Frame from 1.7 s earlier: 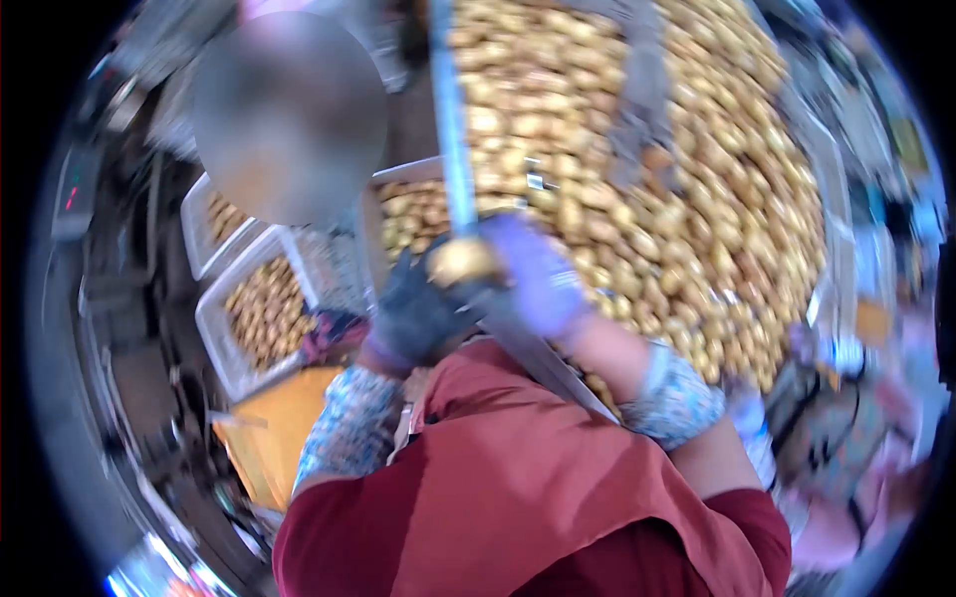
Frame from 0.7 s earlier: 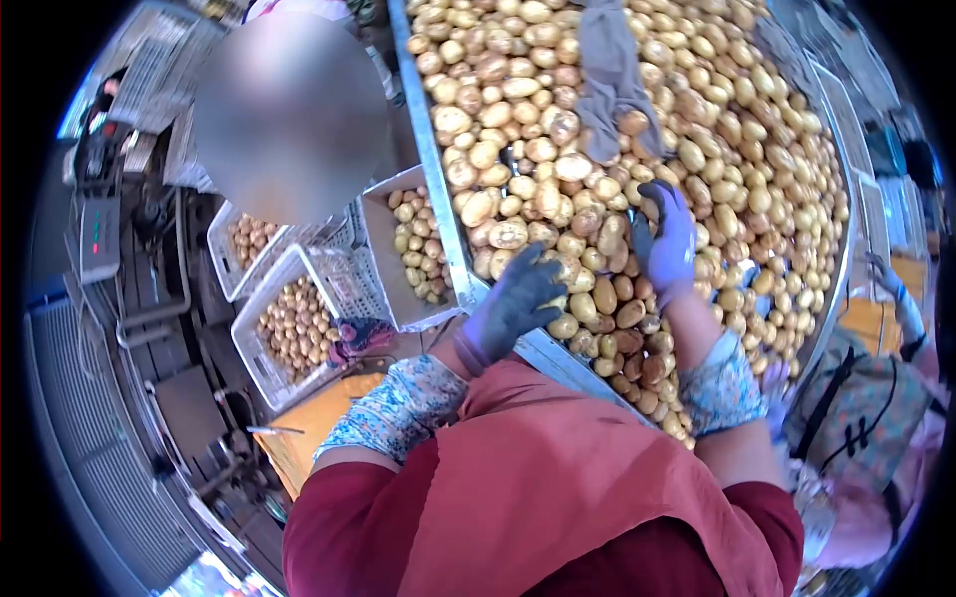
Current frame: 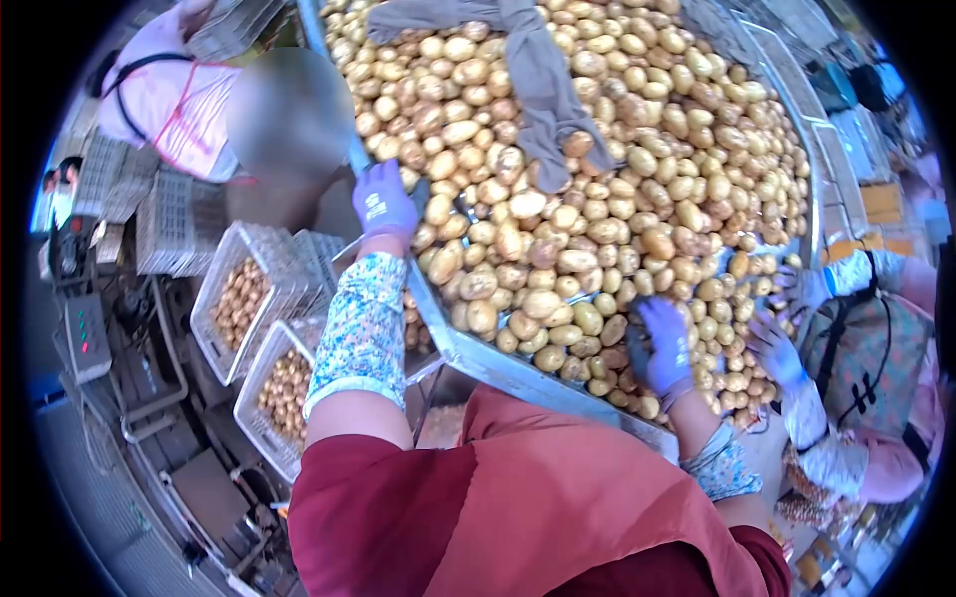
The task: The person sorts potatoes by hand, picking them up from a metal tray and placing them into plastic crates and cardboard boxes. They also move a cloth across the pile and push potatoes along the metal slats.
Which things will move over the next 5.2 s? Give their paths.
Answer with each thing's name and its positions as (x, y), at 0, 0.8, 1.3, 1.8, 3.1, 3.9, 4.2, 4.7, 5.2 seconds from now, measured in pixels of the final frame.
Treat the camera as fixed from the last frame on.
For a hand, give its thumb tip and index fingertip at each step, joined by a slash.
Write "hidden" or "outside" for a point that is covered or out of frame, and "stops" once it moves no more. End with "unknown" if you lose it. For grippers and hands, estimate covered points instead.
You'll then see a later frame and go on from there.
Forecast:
handful of yellow potatoes: hidden hidden (567, 280) (571, 232) (522, 362) hidden hidden hidden hidden
left hand: (415, 183)/(394, 167) (516, 267)/(509, 238) (585, 290)/(583, 248) (600, 247)/(598, 218) (510, 327)/(546, 331) (423, 315)/(409, 290) (595, 336)/(613, 306) (582, 378)/(582, 350) (435, 387)/(467, 368)
right hand: (633, 332)/(636, 307) (718, 186)/(727, 169) (754, 122)/(773, 107) (644, 197)/(654, 149) (516, 359)/(513, 315) (585, 431)/(583, 410) (638, 419)/(649, 402) (674, 321)/(675, 288) (667, 364)/(667, 336)

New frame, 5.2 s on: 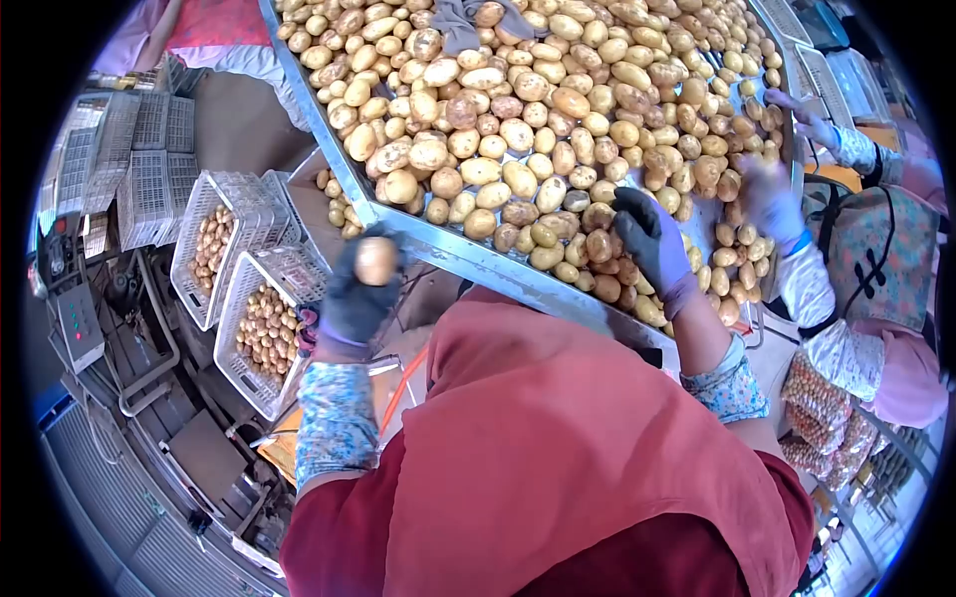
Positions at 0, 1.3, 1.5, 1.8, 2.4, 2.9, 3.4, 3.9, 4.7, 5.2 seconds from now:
left hand: (340, 248)/(377, 229) (549, 259)/(573, 227) (545, 146)/(570, 118) (530, 127)/(542, 90) (522, 258)/(522, 229) (564, 180)/(565, 145) (550, 255)/(551, 223) (592, 290)/(607, 257) (475, 150)/(476, 114) (587, 202)/(595, 174)
right hand: (612, 220)/(611, 192) (558, 299)/(561, 266) (588, 288)/(595, 255) (649, 201)/(643, 171) (671, 221)/(676, 192) (695, 309)/(702, 289) (635, 263)/(634, 246) (626, 271)/(637, 251) (665, 217)/(682, 192) (660, 160)/(676, 149)

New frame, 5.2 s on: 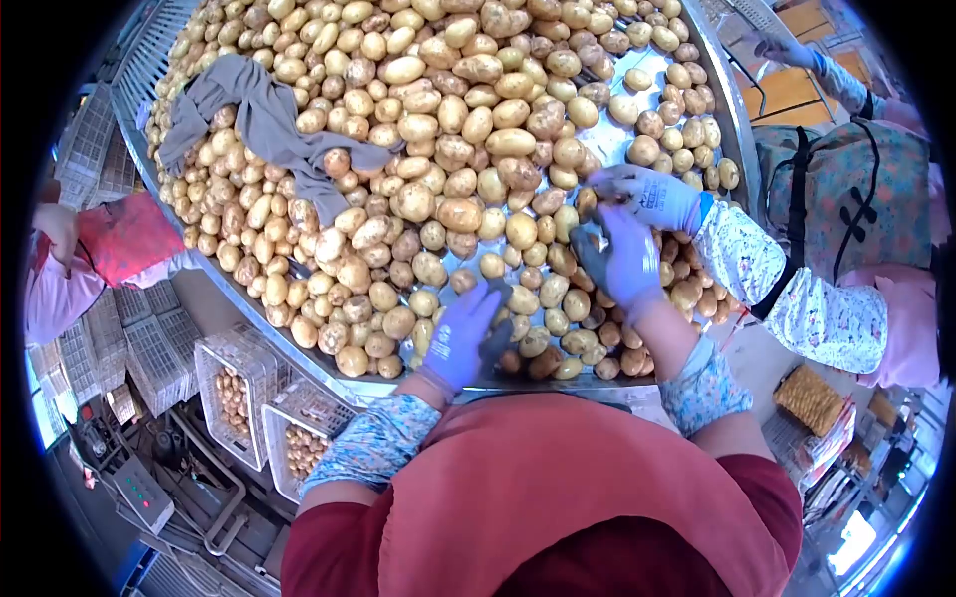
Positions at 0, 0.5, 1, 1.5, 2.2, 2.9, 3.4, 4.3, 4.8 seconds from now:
pinkish tan potato: hidden (491, 237) (354, 364) (337, 349) hidden hidden hidden hidden hidden
handful of small potatoes: hidden hidden hidden hidden hidden hidden hidden (428, 410) (400, 420)
left hand: (509, 326)/(507, 293) (460, 324)/(456, 282) (338, 348)/(376, 348) (337, 346)/(336, 313) (330, 381)/(319, 364) (400, 352)/(380, 331) (445, 388)/(441, 364) (414, 393)/(439, 373) (399, 418)/(409, 395)
right hand: (573, 236)/(588, 208) (497, 253)/(505, 211) (459, 258)/(452, 242) (468, 119)/(450, 99) (560, 338)/(552, 304) (491, 272)/(472, 245) (581, 206)/(576, 179) (556, 316)/(555, 304) (475, 254)/(459, 230)

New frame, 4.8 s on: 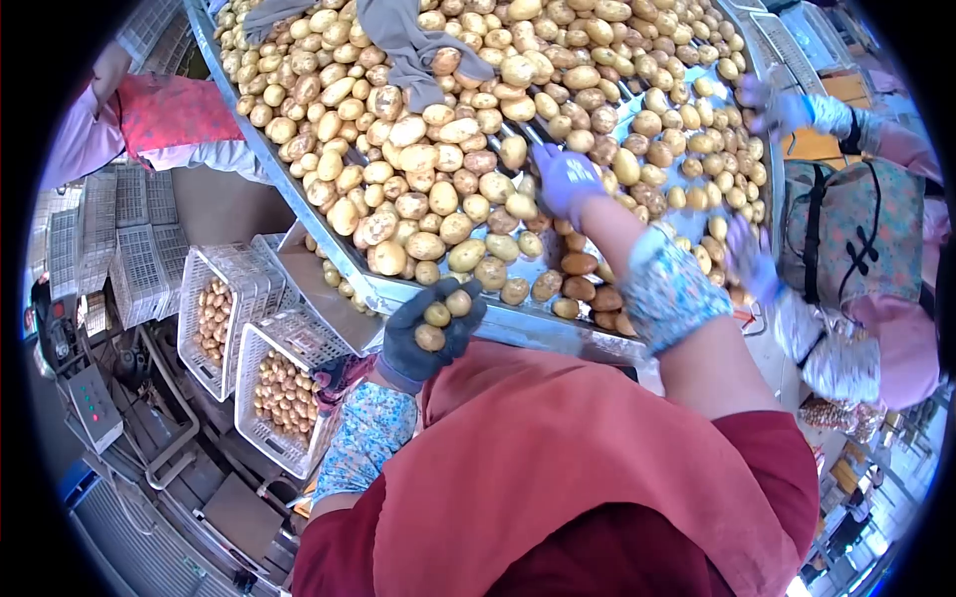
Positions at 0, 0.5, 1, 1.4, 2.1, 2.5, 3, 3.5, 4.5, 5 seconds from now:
handful of small potatoes: (441, 318) (475, 301) (461, 265) (454, 227) (420, 238) (406, 272) (367, 390) (402, 500) hidden hidden
left hand: (441, 314)/(458, 291) (472, 275)/(486, 274) (467, 243)/(479, 244) (461, 221)/(473, 193) (457, 249)/(427, 205) (381, 250)/(408, 233) (371, 401)/(368, 373) (397, 498)/(400, 498) (465, 246)/(491, 217) (405, 221)/(403, 183)
right hand: (545, 181)/(533, 159) (538, 178)/(529, 149) (606, 88)/(605, 69) (560, 124)/(550, 116) (497, 123)/(474, 97) (570, 166)/(567, 153) (374, 381)/(347, 357) (410, 438)/(379, 423) (600, 296)/(602, 274) (574, 267)/(576, 238)

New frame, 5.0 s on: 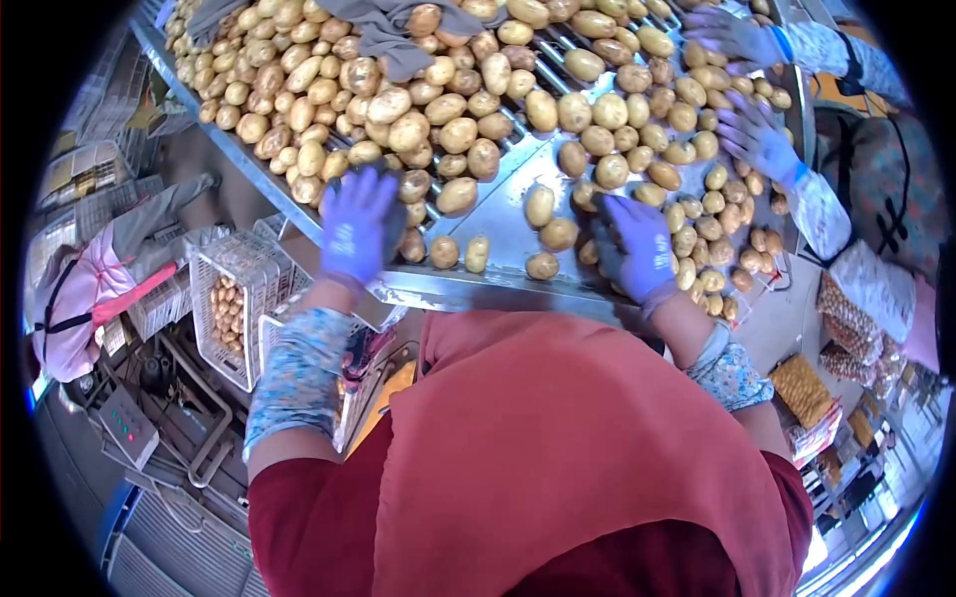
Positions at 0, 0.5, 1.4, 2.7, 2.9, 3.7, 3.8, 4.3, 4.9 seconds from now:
handful of small potatoes: hidden hidden hidden (452, 315) (464, 375) hidden hidden hidden hidden
left hand: (400, 207)/(391, 166) (471, 192)/(462, 173) (347, 118)/(346, 112) (462, 313)/(478, 282) (489, 376)/(480, 362) (372, 301)/(337, 285) (399, 266)/(365, 236) (492, 201)/(483, 169) (476, 207)/(481, 176)
right hand: (593, 240)/(593, 207) (589, 187)/(586, 153) (585, 204)/(562, 182) (521, 313)/(518, 253) (508, 394)/(477, 346) (554, 276)/(541, 248) (592, 278)/(578, 252) (553, 124)/(540, 112) (603, 115)/(601, 83)

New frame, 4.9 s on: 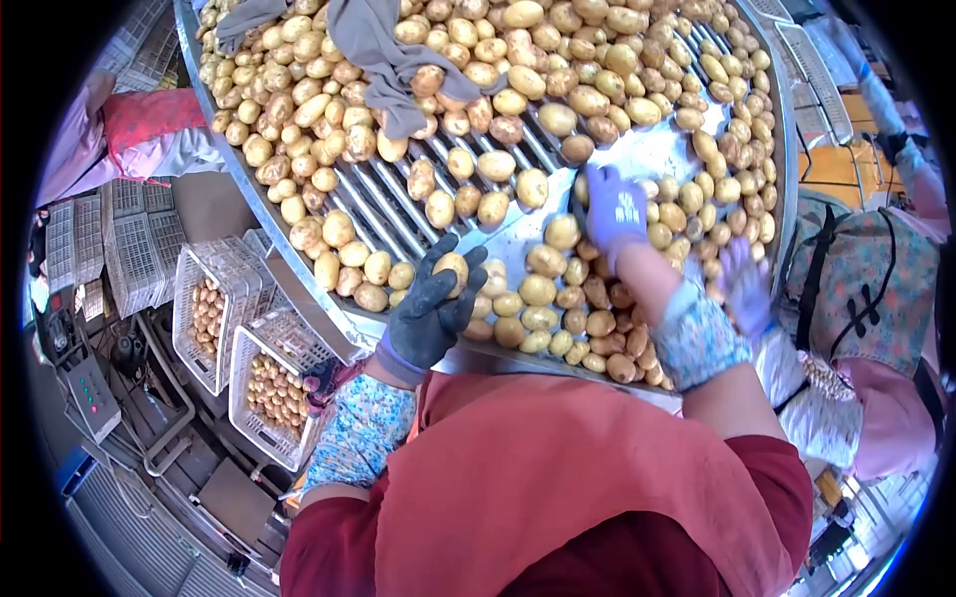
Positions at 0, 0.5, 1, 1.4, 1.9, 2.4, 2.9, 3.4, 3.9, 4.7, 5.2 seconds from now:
handful of yellow potatoes: (450, 273) (418, 304) (417, 271) (430, 210) (420, 250) (418, 353) (301, 346) hidden hidden hidden hidden
oval golden potato: hidden hidden hidden hidden (510, 12) (455, 264) hidden hidden hidden hidden hidden
handful of yellow potatoes: hidden hidden hidden hidden hidden hidden hidden hidden hidden (435, 275) (302, 361)
left hand: (448, 279)/(458, 247) (423, 277)/(444, 261) (403, 238)/(440, 223) (401, 177)/(443, 156) (403, 222)/(447, 213) (409, 329)/(439, 316) (273, 346)/(292, 329) (445, 318)/(433, 287) (439, 289)/(432, 260) (441, 266)/(453, 256) (267, 356)/(299, 334)
right hand: (585, 194)/(588, 162) (532, 167)/(530, 125) outside (479, 169)/(462, 112) (526, 24)/outside (484, 284)/(452, 230) (492, 424)/(479, 394) (580, 285)/(584, 255) (477, 287)/(460, 262) (587, 271)/(589, 246) (466, 239)/(451, 213)

